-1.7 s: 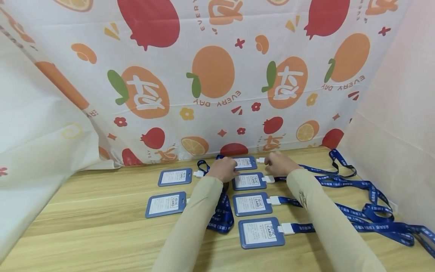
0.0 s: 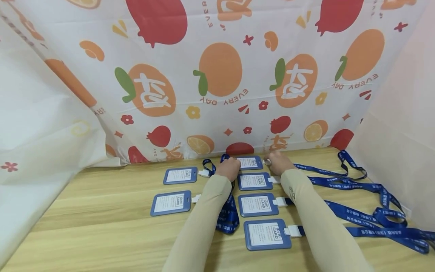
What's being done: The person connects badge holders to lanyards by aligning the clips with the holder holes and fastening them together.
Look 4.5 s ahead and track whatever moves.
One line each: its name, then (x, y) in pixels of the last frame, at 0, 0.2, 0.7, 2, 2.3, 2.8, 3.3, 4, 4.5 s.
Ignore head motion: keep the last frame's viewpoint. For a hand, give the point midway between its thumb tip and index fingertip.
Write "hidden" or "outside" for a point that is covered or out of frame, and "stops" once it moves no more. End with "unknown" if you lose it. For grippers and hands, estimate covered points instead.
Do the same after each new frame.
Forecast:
left hand: (227, 169) (227, 169) (227, 171) (226, 171) (226, 171) (227, 171) (227, 171) (228, 174) (231, 178)

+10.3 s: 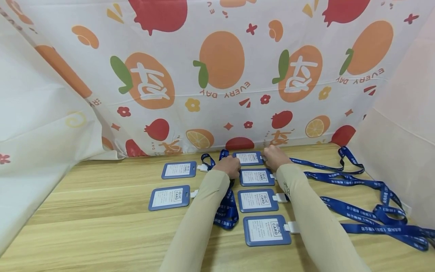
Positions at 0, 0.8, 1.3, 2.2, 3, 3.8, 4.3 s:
left hand: (226, 173) (225, 174) (227, 171) (228, 162) (192, 173) (159, 185) (154, 186)
right hand: (251, 158) (253, 158) (253, 159) (253, 155) (229, 162) (192, 173) (189, 179)

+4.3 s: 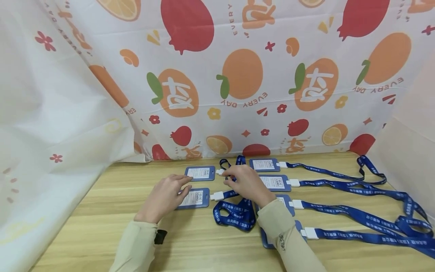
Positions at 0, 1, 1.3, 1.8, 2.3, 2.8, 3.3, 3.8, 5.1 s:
left hand: (179, 185) (181, 188) (181, 190) (183, 193) (183, 195) (182, 199) stops
right hand: (210, 180) (207, 188) (205, 192) (205, 196) (206, 195) (204, 195) (204, 197) stops

